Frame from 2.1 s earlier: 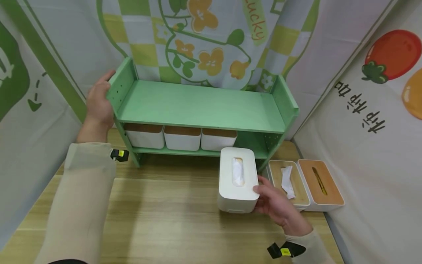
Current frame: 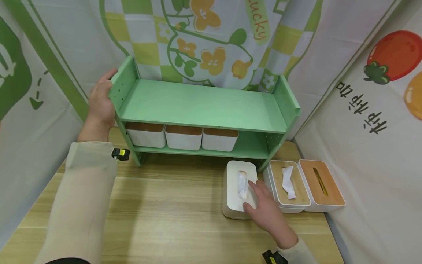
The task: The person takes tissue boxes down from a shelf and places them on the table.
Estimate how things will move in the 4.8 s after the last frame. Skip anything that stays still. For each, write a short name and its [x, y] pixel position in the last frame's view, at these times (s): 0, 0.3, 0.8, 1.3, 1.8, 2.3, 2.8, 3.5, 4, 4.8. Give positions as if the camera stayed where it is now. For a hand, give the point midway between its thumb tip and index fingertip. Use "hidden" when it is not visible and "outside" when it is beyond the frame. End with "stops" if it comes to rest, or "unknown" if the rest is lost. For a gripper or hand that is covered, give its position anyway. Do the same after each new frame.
all-white tissue box: [240, 188] [240, 188] [244, 188] [251, 188] [254, 188] [257, 189] stops
right hand: [241, 190] [227, 201] [232, 203] [239, 202] [243, 202] [246, 203] [246, 201] [274, 155] [286, 122] [286, 95]

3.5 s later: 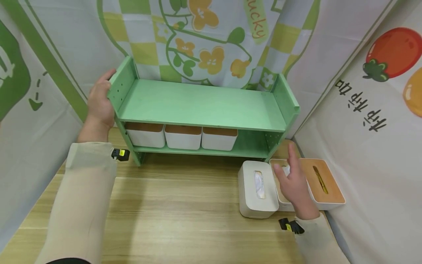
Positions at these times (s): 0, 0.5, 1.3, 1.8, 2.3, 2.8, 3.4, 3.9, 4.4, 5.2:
left hand: [109, 78] [109, 78] [109, 78] [109, 78] [106, 78] [126, 95] [200, 148] [215, 141] [222, 142] [229, 144]
right hand: [273, 153] [286, 121] [285, 94] stops

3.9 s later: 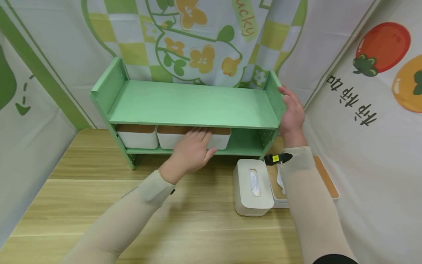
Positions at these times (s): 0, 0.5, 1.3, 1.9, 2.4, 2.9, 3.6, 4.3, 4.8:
white tissue box with wooden lid: [215, 137] [215, 138] [214, 142] [215, 145] [215, 147] [214, 148] stops
left hand: [208, 141] [216, 142] [223, 143] [226, 145] [226, 147] [188, 156] [192, 151] [195, 148] [198, 149]

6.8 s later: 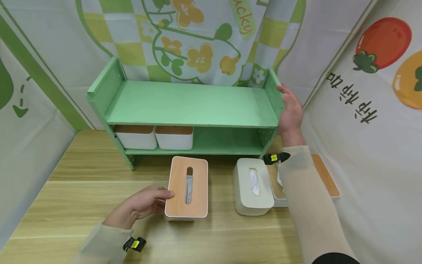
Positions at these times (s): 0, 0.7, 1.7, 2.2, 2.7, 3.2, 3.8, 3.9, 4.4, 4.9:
white tissue box with wooden lid: [187, 188] [185, 189] [190, 189] [203, 187] [215, 186] [220, 186] stops
left hand: [172, 193] [170, 193] [175, 190] [186, 188] [197, 187] [202, 186] stops

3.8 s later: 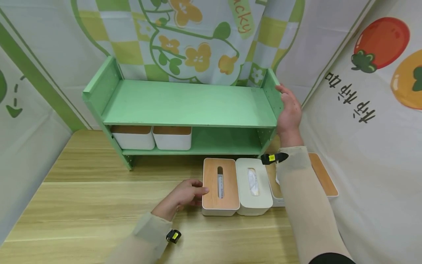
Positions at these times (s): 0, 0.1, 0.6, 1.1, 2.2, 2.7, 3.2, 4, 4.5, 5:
left hand: [202, 186] [202, 186] [203, 186] [203, 186] [185, 156] [181, 143] [182, 145] [185, 144] [185, 140] [187, 144]

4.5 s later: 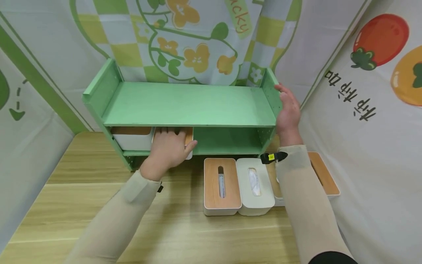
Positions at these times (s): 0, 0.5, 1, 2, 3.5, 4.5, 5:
white tissue box with wooden lid: [173, 142] [173, 145] [174, 147] [173, 147] [173, 150] [173, 155] [170, 160]
left hand: [185, 140] [187, 144] [188, 145] [149, 147] [152, 147] [155, 155] [152, 161]

